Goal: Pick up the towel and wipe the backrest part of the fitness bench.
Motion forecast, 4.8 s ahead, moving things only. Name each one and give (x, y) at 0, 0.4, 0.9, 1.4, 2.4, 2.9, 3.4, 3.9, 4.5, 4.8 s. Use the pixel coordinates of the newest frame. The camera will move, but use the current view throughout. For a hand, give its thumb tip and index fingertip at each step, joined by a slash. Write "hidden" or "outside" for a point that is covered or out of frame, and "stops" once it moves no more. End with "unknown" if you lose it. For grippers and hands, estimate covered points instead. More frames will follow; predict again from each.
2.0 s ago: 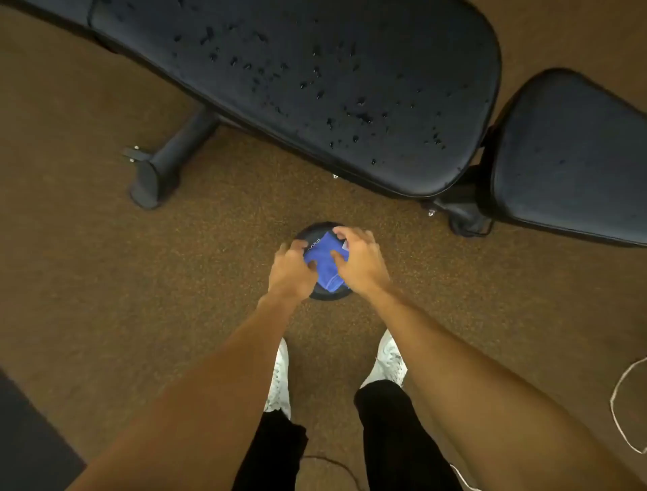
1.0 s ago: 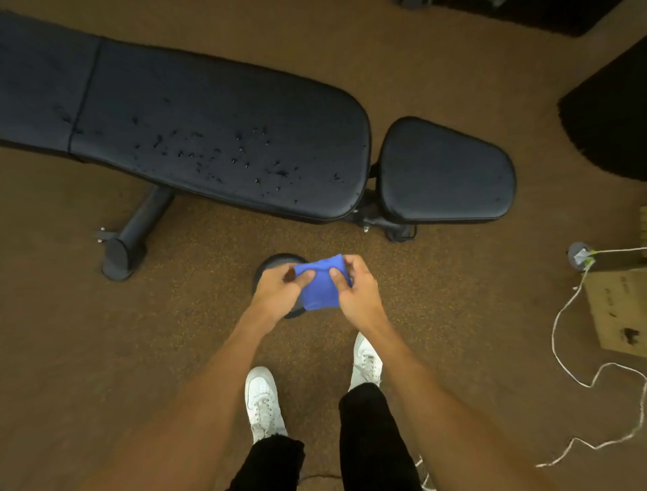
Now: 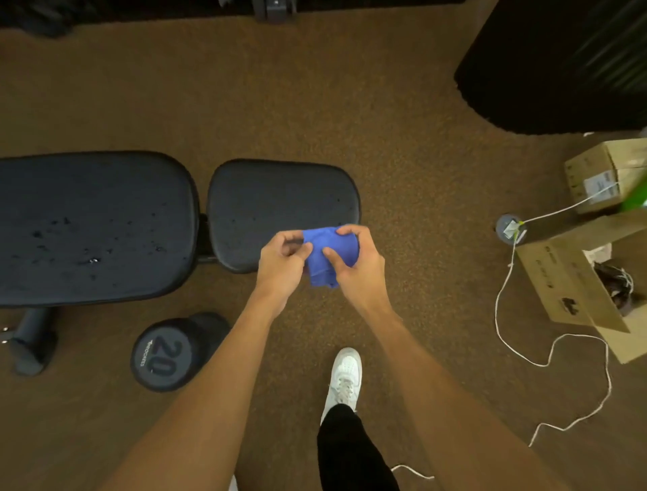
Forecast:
blue towel: (326, 253) (346, 231) (334, 227) (330, 235) (331, 220) (322, 226) (327, 224) (317, 216) (313, 229) (306, 218)
left hand: (306, 249)/(305, 239) (297, 211)/(296, 197) (296, 211)/(290, 189) (294, 206)/(289, 183) (272, 196)/(264, 173) stops
right hand: (328, 252)/(339, 235) (354, 232)/(359, 217) (332, 237)/(340, 222) (332, 242)/(335, 227) (328, 223)/(338, 208) (321, 228)/(325, 210) (329, 227)/(341, 207) (319, 220)/(327, 196) (314, 235)/(314, 215) (308, 227)/(308, 206)

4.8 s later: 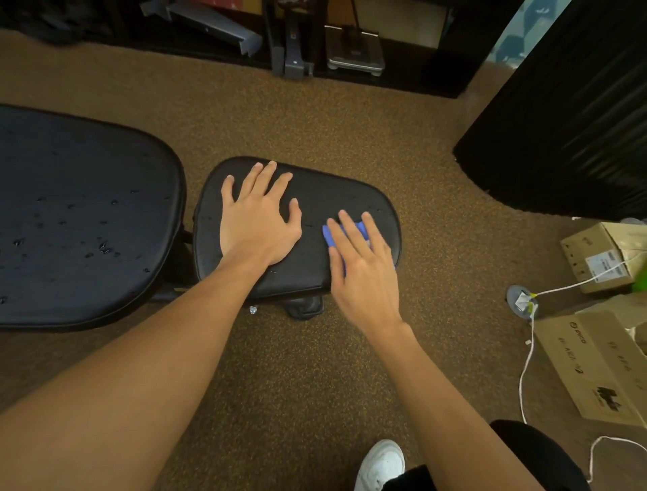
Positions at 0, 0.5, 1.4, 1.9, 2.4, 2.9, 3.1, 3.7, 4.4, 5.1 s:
blue towel: (337, 235) (355, 239) (374, 217) (364, 203) (367, 226) (366, 202) (353, 208) (356, 188) (354, 197) (330, 199)
right hand: (338, 246)/(339, 220) (358, 246)/(361, 221) (377, 224)/(383, 205) (365, 212)/(370, 191) (369, 235)/(374, 210) (369, 210)/(372, 189) (359, 218)/(361, 194) (359, 195)/(361, 175) (358, 206)/(362, 183) (336, 208)/(328, 186)

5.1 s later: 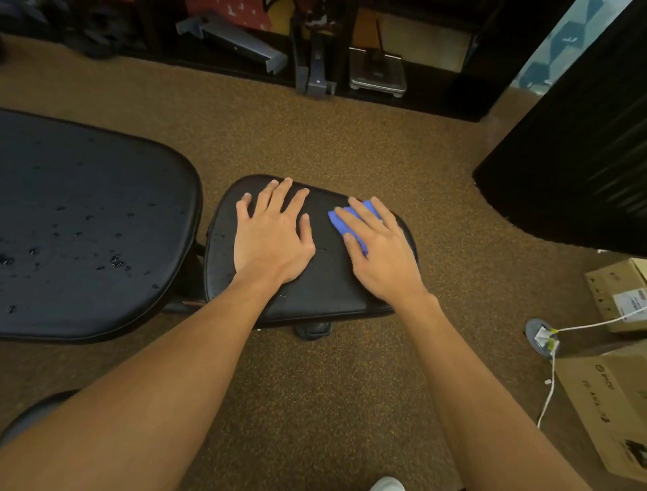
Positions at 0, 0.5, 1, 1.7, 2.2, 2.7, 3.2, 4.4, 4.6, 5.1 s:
blue towel: (346, 223) (357, 231) (350, 225) (350, 219) (335, 220) (333, 264) (345, 258) (350, 275) (324, 283) (340, 302)
left hand: (303, 215)/(300, 188) (303, 214)/(301, 189) (296, 219)/(300, 189) (290, 218)/(289, 188) stops
right hand: (351, 233)/(345, 209) (358, 240)/(357, 214) (342, 240)/(342, 214) (348, 231)/(348, 207) (333, 234)/(328, 210) (337, 276)/(328, 248) (348, 268)/(346, 239) (351, 287)/(354, 259) (324, 299)/(326, 267) (345, 324)/(352, 279)

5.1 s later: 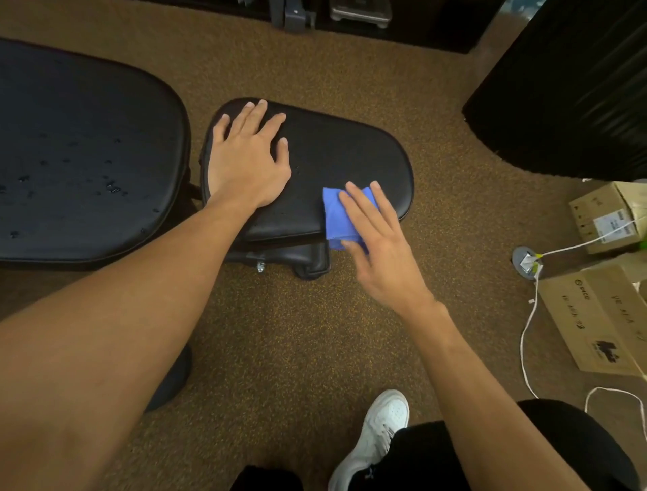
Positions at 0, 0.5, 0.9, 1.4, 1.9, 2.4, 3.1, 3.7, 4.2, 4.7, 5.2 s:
blue towel: (341, 215) (337, 227) (327, 228) (358, 224) (382, 219) (367, 233) (416, 161) (408, 150) (405, 143) (365, 130) (338, 125)
left hand: (282, 139)/(279, 111) (282, 140)/(278, 112) (283, 140)/(278, 111) (284, 140)/(279, 111) (283, 140)/(278, 112) (284, 141)/(278, 111) (285, 138)/(279, 107) (272, 129)/(263, 98) (283, 137)/(276, 107) stops
right hand: (347, 235)/(351, 191) (327, 252)/(350, 202) (334, 242)/(341, 208) (360, 238)/(374, 209) (378, 233)/(408, 208) (370, 232)/(402, 230) (411, 156)/(399, 166) (402, 155)/(389, 154) (399, 140)/(387, 148) (349, 103)/(361, 135) (306, 103)/(319, 126)

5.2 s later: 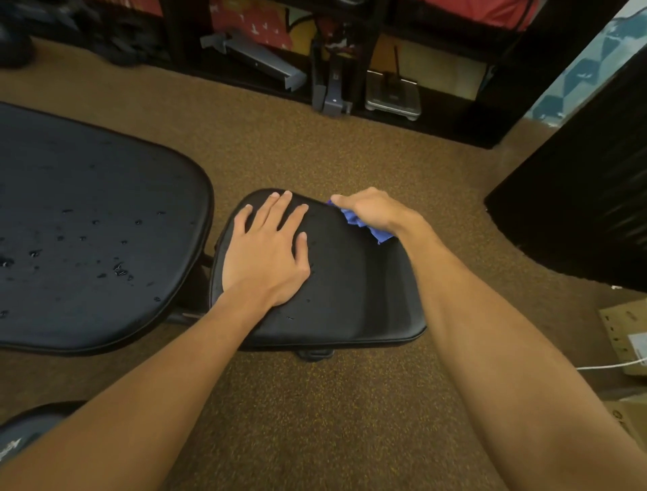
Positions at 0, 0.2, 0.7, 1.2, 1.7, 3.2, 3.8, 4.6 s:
blue towel: (360, 222) (387, 230) (337, 222) (341, 239) (338, 229) (293, 224) (290, 203) (297, 200)
left hand: (302, 233)/(299, 202) (301, 232)/(300, 203) (286, 232)/(286, 199) (263, 235)/(262, 203) (261, 235)/(261, 202) (251, 233)/(240, 201) (246, 233)/(234, 202) (244, 231)/(228, 203)
right hand: (331, 199)/(341, 220) (359, 207)/(371, 231) (335, 229)/(337, 211) (339, 246)/(345, 218) (336, 229)/(346, 202) (294, 226)/(290, 201) (290, 199)/(291, 178) (260, 184)/(264, 204)

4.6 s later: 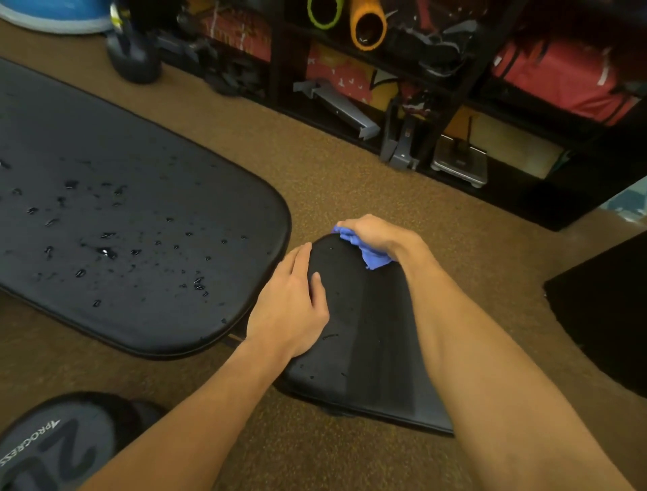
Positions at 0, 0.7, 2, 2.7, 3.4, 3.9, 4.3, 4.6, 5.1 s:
blue towel: (366, 250) (395, 276) (350, 249) (355, 261) (334, 262) (328, 244) (363, 279) (360, 321) (361, 330)
left hand: (316, 273)/(305, 241) (320, 297)/(295, 260) (317, 301)/(286, 267) (305, 293)/(291, 257) (294, 295)/(287, 262) (287, 295)/(283, 264) (296, 292)/(286, 260) (311, 289)/(293, 256) (311, 280)/(295, 255)
right hand: (335, 228)/(332, 246) (384, 244)/(382, 265) (342, 243)/(334, 231) (355, 256)/(350, 231) (329, 261)/(327, 234) (325, 244)/(330, 221) (361, 280)/(366, 250) (356, 329)/(357, 291) (354, 336)/(358, 298)

